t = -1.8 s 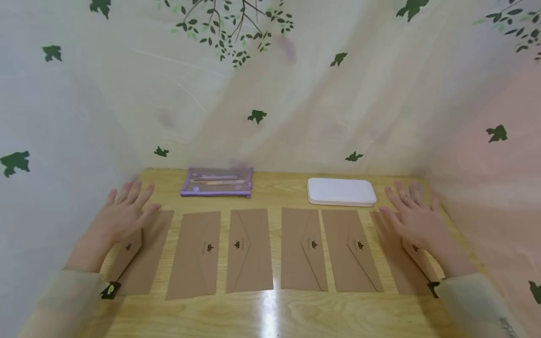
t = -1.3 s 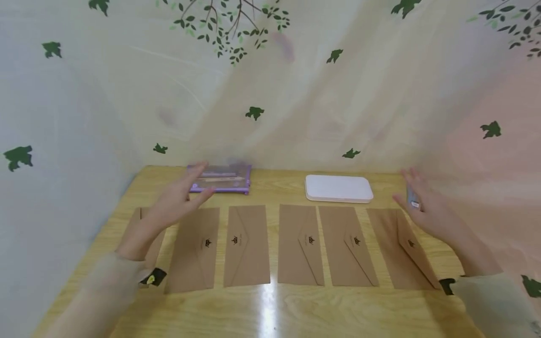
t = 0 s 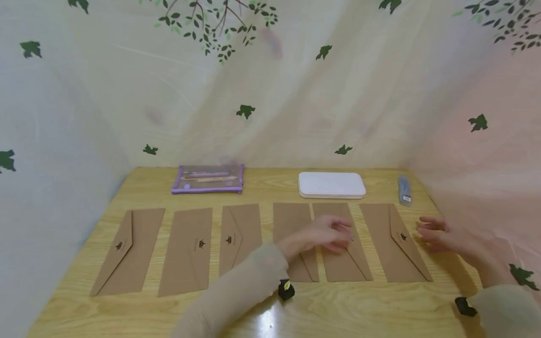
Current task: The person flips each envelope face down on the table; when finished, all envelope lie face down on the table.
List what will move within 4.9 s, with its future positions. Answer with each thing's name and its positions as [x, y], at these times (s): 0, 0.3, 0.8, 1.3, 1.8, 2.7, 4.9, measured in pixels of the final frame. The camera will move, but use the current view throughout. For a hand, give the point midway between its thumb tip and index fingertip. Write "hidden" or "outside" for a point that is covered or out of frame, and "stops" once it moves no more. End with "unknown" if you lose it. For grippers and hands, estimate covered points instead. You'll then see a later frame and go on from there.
left hand: [353, 232] [365, 228] [371, 230] [377, 233] [380, 233] [379, 234] [386, 231]
right hand: [420, 226] [416, 229] [412, 229] [406, 229] [406, 230] [409, 223] unknown

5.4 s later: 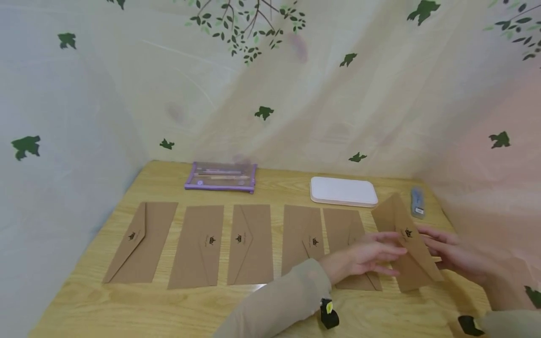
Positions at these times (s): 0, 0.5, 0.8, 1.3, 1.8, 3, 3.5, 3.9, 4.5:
brown paper envelope: [407, 244] [404, 244] [400, 242] [397, 243] [393, 245] [397, 247] stops
left hand: [403, 243] [401, 239] [401, 238] [398, 242] [387, 244] [387, 251] [390, 251] [398, 258] [378, 247]

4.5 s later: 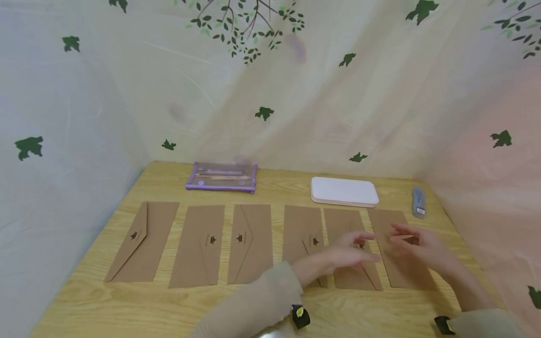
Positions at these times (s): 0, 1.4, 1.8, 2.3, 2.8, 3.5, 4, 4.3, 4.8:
left hand: [379, 247] [332, 243] [336, 244] stops
right hand: [392, 233] [370, 243] [371, 243] [371, 243] [373, 242] [372, 239] [374, 237] stops

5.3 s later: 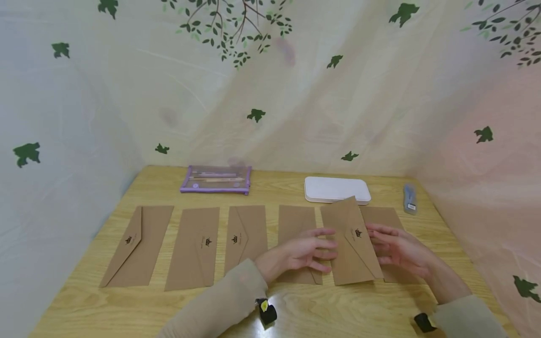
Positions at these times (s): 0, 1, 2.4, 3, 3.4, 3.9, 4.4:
left hand: [337, 238] [344, 234] [344, 229] [338, 232] [335, 237] [331, 237] [327, 240]
right hand: [367, 230] [355, 226] [343, 229] [345, 234] [347, 239] [349, 242] [348, 245]

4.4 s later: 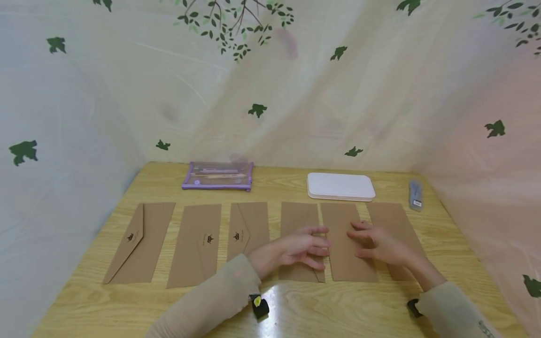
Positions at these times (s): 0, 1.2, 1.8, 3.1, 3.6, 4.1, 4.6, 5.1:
left hand: [330, 238] [298, 222] [286, 229] [287, 232] [290, 233] [295, 233] [299, 228] [302, 226]
right hand: [351, 243] [335, 225] [328, 227] [324, 233] [323, 234] [321, 233] [310, 230] [307, 226]

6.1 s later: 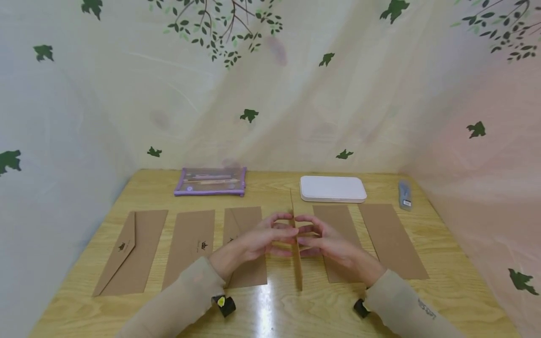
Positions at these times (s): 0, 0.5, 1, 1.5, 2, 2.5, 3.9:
left hand: [295, 223] [291, 225] [285, 227] [278, 234] [280, 243] [282, 246] [228, 235]
right hand: [298, 229] [298, 231] [300, 233] [302, 233] [305, 233] [306, 233] [271, 230]

